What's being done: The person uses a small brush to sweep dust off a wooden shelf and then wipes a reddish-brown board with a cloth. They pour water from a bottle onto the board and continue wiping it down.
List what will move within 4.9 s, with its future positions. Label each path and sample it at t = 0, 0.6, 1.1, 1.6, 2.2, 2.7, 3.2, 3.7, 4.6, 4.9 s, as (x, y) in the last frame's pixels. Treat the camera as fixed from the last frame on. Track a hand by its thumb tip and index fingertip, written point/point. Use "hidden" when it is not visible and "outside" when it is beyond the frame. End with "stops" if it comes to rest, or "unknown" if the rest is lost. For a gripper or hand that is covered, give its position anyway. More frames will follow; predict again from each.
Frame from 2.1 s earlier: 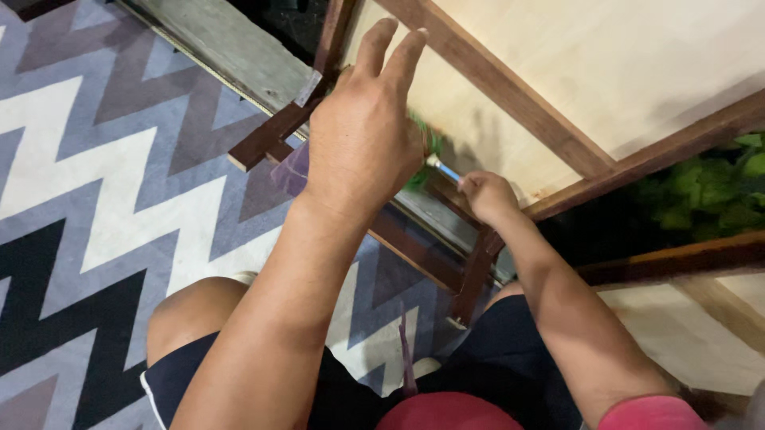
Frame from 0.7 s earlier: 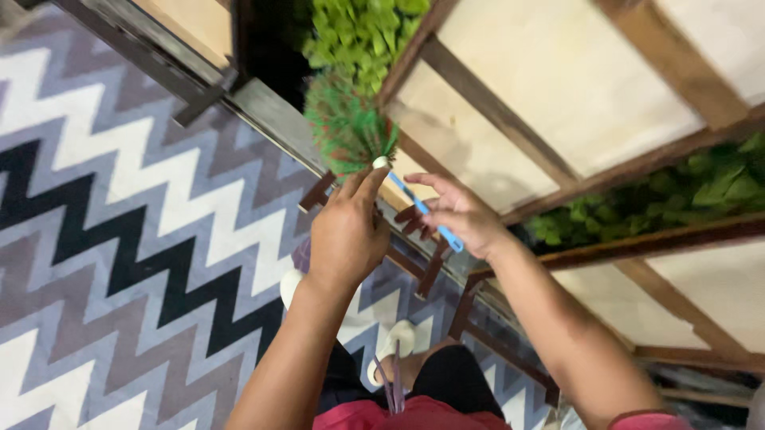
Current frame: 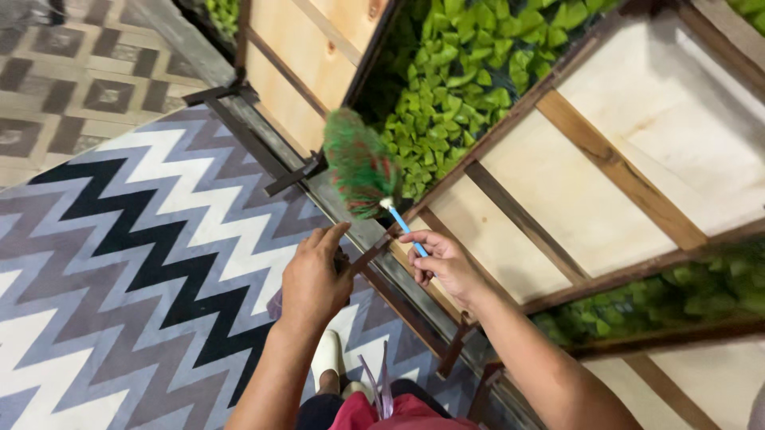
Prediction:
green and red duster with blue handle: (368, 177) (321, 241) (219, 235) outside outside outside hidden hidden hidden hidden
purple checked cloth: (276, 305) (222, 350) (181, 311) outside outside outside outside hidden hidden hidden
left hand: (352, 261)/(346, 223) (273, 287)/(268, 256) (143, 330)/(131, 295) outside outside outside unknown
right hand: (416, 262)/(403, 242) (364, 247)/(358, 266) (248, 274)/(238, 283) (58, 353)/(33, 348) outside outside outside unknown

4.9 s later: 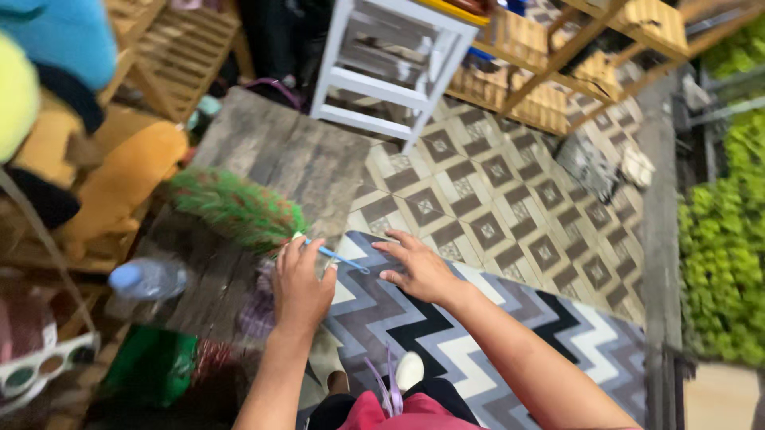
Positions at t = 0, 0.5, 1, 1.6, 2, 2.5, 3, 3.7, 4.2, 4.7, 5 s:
left hand: (333, 267)/(321, 240) (486, 270)/(491, 241) (620, 380)/(638, 361) outside outside outside outside outside outside outside outside
right hand: (382, 278)/(376, 245) (506, 303)/(517, 275) outside/(670, 420) outside outside outside outside outside outside outside outside

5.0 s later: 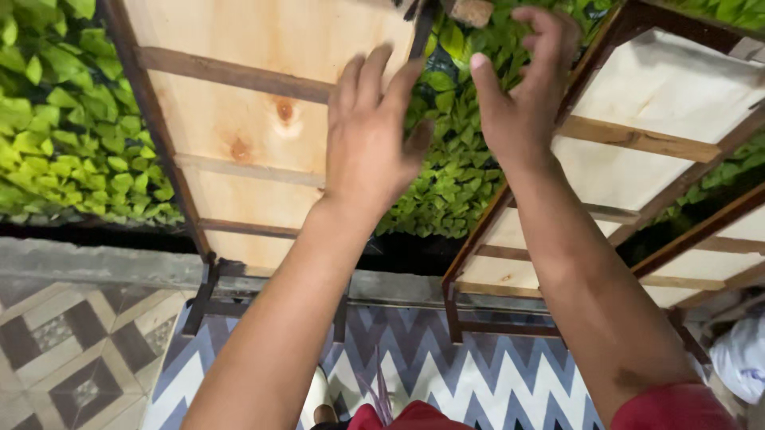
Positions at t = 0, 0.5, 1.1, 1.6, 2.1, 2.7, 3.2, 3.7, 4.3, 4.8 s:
low wooden table with reddish-brown top: (257, 131) (261, 124) (234, 160) (198, 254) (109, 429) outside outside outside outside outside
left hand: (425, 130)/(413, 61) (465, 93)/(440, 32) (435, 141)/(405, 81) (393, 272)/(403, 229) outside outside outside outside outside outside
right hand: (475, 54)/(520, 16) (439, 64)/(474, 3) (388, 166)/(409, 123) (419, 296)/(406, 273) outside outside outside outside outside outside

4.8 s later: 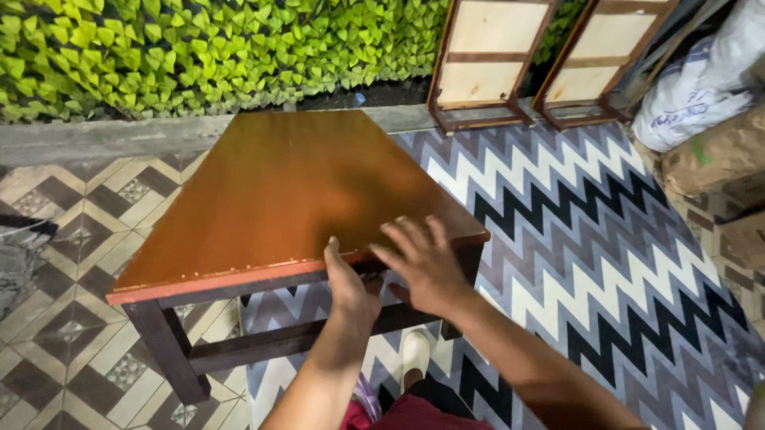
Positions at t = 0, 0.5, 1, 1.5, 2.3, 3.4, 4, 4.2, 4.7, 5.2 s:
low wooden table with reddish-brown top: (305, 185) (229, 257) (217, 262) (261, 247) (241, 253) (147, 294) (134, 293) (128, 286) (92, 294) (161, 299)
left hand: (331, 240)/(359, 237) (309, 320)/(319, 323) (237, 310)/(243, 304) (158, 326)/(150, 344) (122, 335)/(119, 353) (20, 377)/(10, 396) (3, 385)/(0, 402) (17, 394)/(18, 400) outside (207, 402)/(235, 384)
right hand: (407, 274)/(380, 248) (373, 330)/(339, 301) (356, 361)/(329, 335) (414, 245)/(417, 251) (402, 250)/(420, 259) (341, 270)/(352, 280) (332, 269)/(346, 276) (331, 278)/(335, 282) (360, 271)/(349, 284) (359, 275)/(347, 285)

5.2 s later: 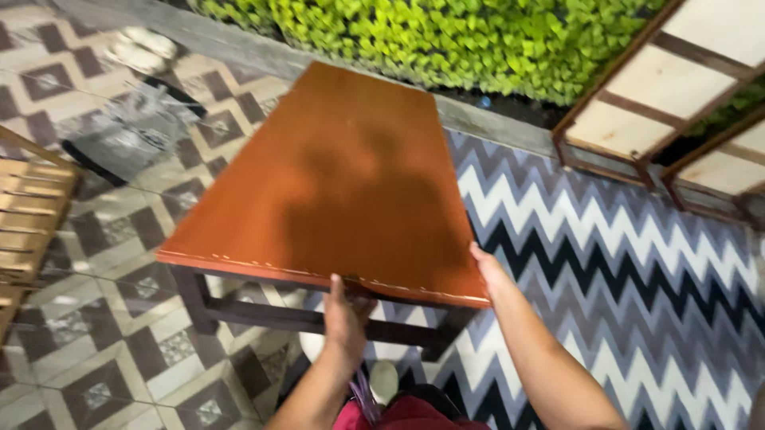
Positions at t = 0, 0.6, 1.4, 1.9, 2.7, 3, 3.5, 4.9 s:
low wooden table with reddish-brown top: (353, 179) (377, 217) (358, 268) (353, 294) (371, 297) (392, 322) stops
left hand: (334, 276)/(348, 277) (352, 297)/(369, 292) (353, 340)/(367, 333) (341, 363)/(350, 353) (372, 364)/(358, 360) (373, 371)/(346, 361) outside/(314, 416) outside
right hand: (470, 243)/(452, 248) (412, 382)/(403, 366) (411, 371)/(407, 359) (411, 367)/(391, 364) (408, 377)/(390, 371) (407, 376)/(376, 366) (382, 412)/(339, 402) unknown

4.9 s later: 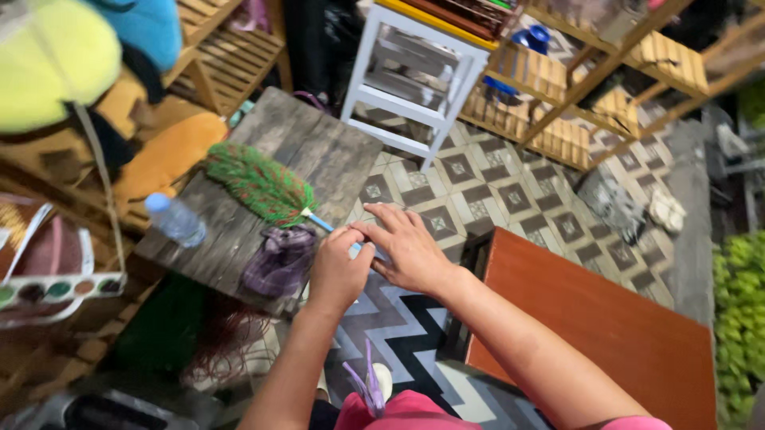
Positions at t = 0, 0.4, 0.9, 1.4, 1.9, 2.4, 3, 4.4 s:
small water bottle with blue cap and label: hidden hidden hidden outside outside outside (118, 222) (520, 282)
left hand: (370, 244)/(365, 238) (278, 238)/(276, 226) (52, 214)/(48, 207) outside outside outside (160, 233)/(107, 176) (504, 296)/(506, 252)
right hand: (370, 264)/(354, 223) (285, 247)/(252, 209) (114, 256)/(49, 194) outside outside outside (162, 251)/(186, 168) (492, 288)/(540, 262)

